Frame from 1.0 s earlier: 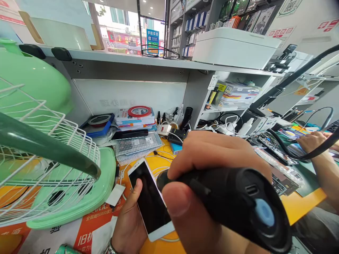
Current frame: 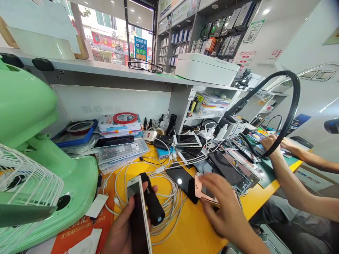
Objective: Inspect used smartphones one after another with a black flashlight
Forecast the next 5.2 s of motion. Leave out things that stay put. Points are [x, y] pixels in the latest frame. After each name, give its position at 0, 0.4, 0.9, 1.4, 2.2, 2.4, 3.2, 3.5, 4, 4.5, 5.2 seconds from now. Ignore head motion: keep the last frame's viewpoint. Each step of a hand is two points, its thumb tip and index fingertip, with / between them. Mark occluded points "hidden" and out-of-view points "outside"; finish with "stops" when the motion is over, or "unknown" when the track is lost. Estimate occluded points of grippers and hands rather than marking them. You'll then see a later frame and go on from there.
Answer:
left hand: [140, 197]/[145, 185] [134, 193]/[138, 182] [138, 195]/[141, 181] [134, 196]/[139, 180] [133, 193]/[137, 180] stops
right hand: [207, 197]/[201, 182] [230, 181]/[230, 176] [231, 182]/[234, 182] [228, 182]/[233, 182] stops

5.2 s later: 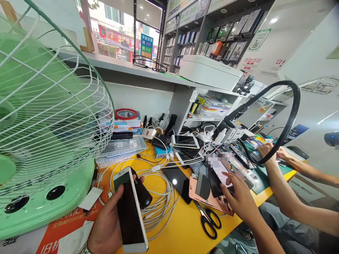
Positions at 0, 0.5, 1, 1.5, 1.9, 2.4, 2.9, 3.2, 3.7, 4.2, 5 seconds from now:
white-front smartphone with gold metal back: [130, 210] [130, 209] [130, 207] [132, 206] [129, 203] [123, 191] [117, 199] [119, 199] [124, 199] stops
black flashlight: [141, 190] [141, 190] [141, 190] [145, 179] [156, 168] [164, 171] [164, 175] [166, 179] [173, 176] [186, 174] [185, 174]
left hand: [128, 188]/[134, 176] [129, 189]/[134, 177] [130, 188]/[134, 177] [131, 189]/[131, 177] [125, 185]/[132, 174] [102, 177]/[120, 170] [107, 180]/[122, 172] [109, 180]/[122, 171] [118, 178]/[132, 173] [121, 181]/[131, 173] [116, 180]/[127, 172]
right hand: [222, 185]/[227, 186] [203, 189]/[205, 187] [142, 205]/[141, 183] [139, 177]/[139, 173] [167, 166]/[165, 167] [183, 164]/[173, 168] [183, 162]/[174, 169] [183, 160]/[174, 166] [192, 157]/[177, 162] [207, 159]/[189, 161] [207, 161]/[190, 163]

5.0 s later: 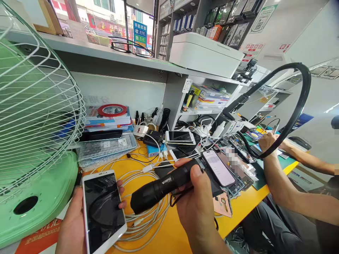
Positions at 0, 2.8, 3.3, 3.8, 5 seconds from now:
white-front smartphone with gold metal back: [104, 210] [106, 213] [99, 216] [92, 219] [118, 204]
black flashlight: [166, 186] [165, 193] [165, 195] [164, 197] [233, 176]
left hand: [94, 188]/[110, 177] [102, 191]/[117, 181] unknown
right hand: [195, 166]/[177, 168] [193, 170]/[172, 172] [194, 170]/[174, 172] [192, 173]/[172, 174] [222, 174]/[220, 174]

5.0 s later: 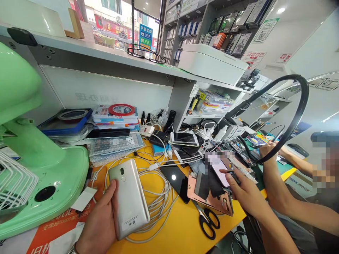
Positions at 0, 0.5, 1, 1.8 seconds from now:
left hand: [118, 186]/[127, 176] [118, 184]/[125, 174] [117, 184]/[120, 172] [118, 183]/[124, 172]

